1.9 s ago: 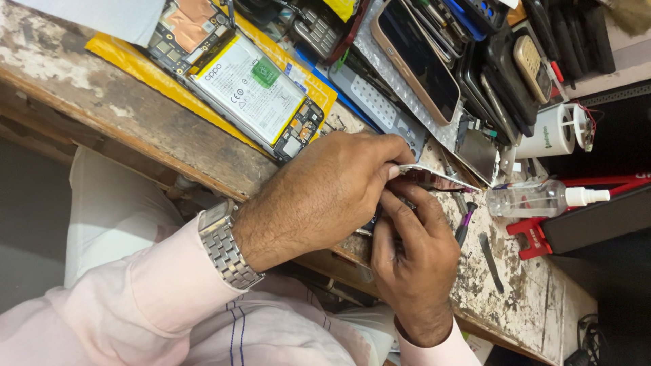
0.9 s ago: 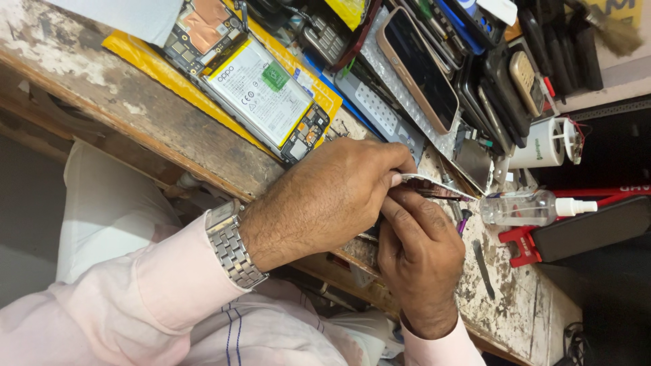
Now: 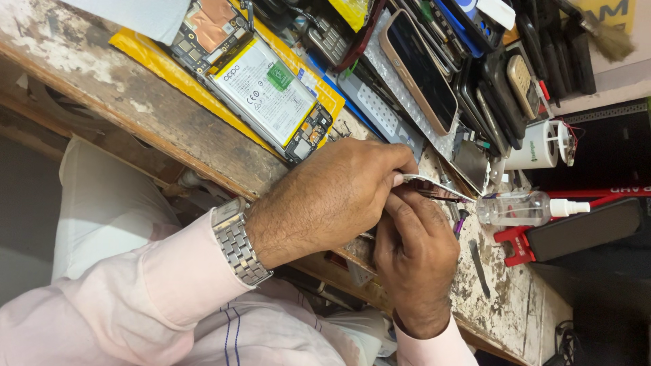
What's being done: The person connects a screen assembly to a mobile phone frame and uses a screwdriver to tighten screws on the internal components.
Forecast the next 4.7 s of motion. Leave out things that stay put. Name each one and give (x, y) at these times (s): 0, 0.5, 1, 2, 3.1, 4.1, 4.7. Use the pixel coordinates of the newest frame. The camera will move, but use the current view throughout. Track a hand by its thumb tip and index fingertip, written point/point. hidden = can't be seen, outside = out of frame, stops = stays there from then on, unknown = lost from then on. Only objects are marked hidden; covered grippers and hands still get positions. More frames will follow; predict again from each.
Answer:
white phone screen assembly: (434, 186) (429, 185) (432, 187) (432, 184) (457, 193) (457, 172) (462, 190)
gold phone frame with black battery: (370, 225) (370, 225) (370, 225) (370, 225) (370, 225) (383, 228) (391, 220)
left hand: (389, 180)/(404, 174) (389, 178)/(402, 174) (388, 177)/(403, 176) (388, 173)/(402, 171) (410, 177)/(417, 173) (405, 180)/(422, 163) (412, 175)/(419, 172)
right hand: (387, 209)/(386, 193) (389, 212)/(383, 194) (381, 216)/(381, 195) (376, 215)/(381, 197) (352, 272)/(375, 244) (328, 261)/(387, 196) (338, 260)/(381, 192)

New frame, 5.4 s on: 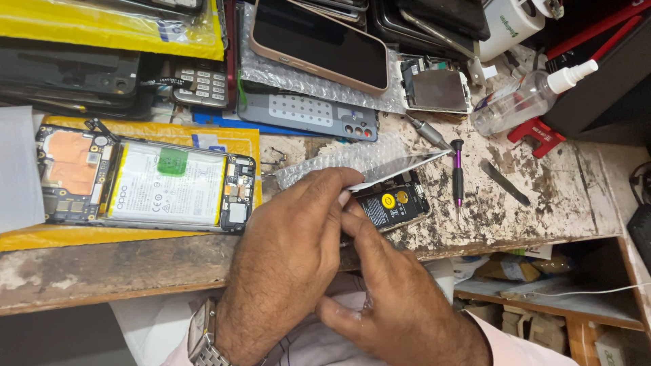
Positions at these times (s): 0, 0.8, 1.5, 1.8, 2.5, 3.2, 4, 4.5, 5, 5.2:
white phone screen assembly: (397, 173) (422, 201) (394, 225) (392, 241) (378, 234) (389, 198) (426, 264) (438, 282) stops
gold phone frame with black battery: (387, 207) (400, 254) (400, 254) (400, 254) (379, 256) (390, 224) (423, 299) (436, 329) (432, 332) (435, 337)
left hand: (333, 200)/(348, 177) (352, 219)/(362, 206) (319, 278)/(359, 246) (301, 301)/(337, 266) (309, 341)/(310, 301) (353, 327)/(330, 274) (448, 351)/(371, 192) outside/(383, 202) stops
right hand: (322, 300)/(341, 204) (473, 222)/(487, 205) (415, 242)/(403, 204) (413, 265)/(400, 216) (401, 272)/(392, 214) (412, 238)/(411, 169) (449, 318)/(431, 241) (451, 321)/(439, 257) (449, 325)/(446, 265) (440, 327)/(441, 265)

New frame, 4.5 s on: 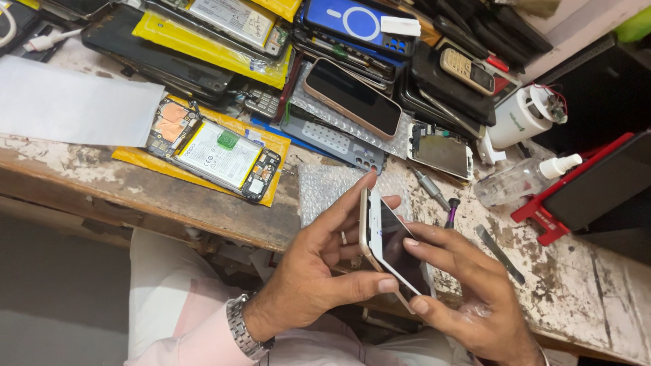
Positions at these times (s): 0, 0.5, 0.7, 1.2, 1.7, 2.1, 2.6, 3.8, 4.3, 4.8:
white phone screen assembly: (401, 248) (400, 245) (397, 245) (397, 251) (387, 243) (386, 231) (365, 231) (381, 213) (386, 215) (384, 218)
gold phone frame with black battery: (387, 260) (383, 259) (384, 263) (383, 268) (374, 262) (382, 244) (373, 231) (379, 226) stops
left hand: (389, 286)/(370, 173) (387, 283)/(370, 173) (386, 285)/(372, 174) (387, 289)/(377, 176) (377, 274)/(369, 180) (376, 260)/(384, 225) (344, 245)/(351, 226) (369, 218)/(371, 189) (387, 239)/(365, 174) (387, 240)/(370, 181)
right hand: (412, 302)/(410, 244) (408, 302)/(414, 248) (400, 301)/(409, 247) (407, 306)/(409, 254) (393, 298)/(402, 249) (383, 280)/(401, 236) (422, 266)/(418, 238) (394, 275)/(412, 229) (407, 281)/(408, 242) (393, 291)/(399, 252)

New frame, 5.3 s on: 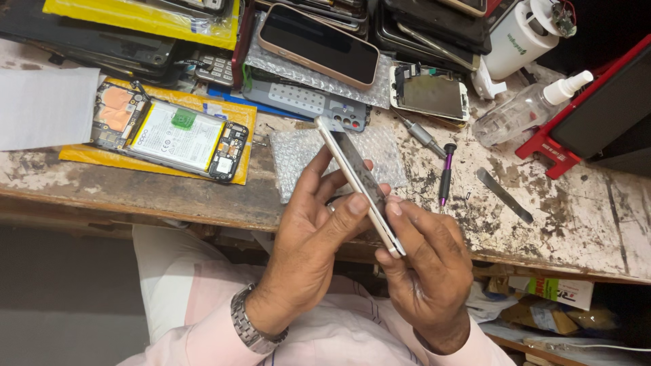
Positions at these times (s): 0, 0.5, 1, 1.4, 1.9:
white phone screen assembly: (361, 186) (358, 188) (336, 177) (332, 188) (335, 192)
gold phone frame with black battery: (356, 191) (351, 195) (336, 179) (334, 188) (337, 192)
left hand: (358, 200)/(338, 144) (354, 196)/(361, 165) (322, 197)/(334, 175) (320, 212)/(328, 189) (319, 219)/(326, 194)
right hand: (373, 245)/(390, 206) (367, 251)/(383, 213) (364, 256)/(368, 235) (359, 254)/(358, 238) (364, 256)/(366, 228)

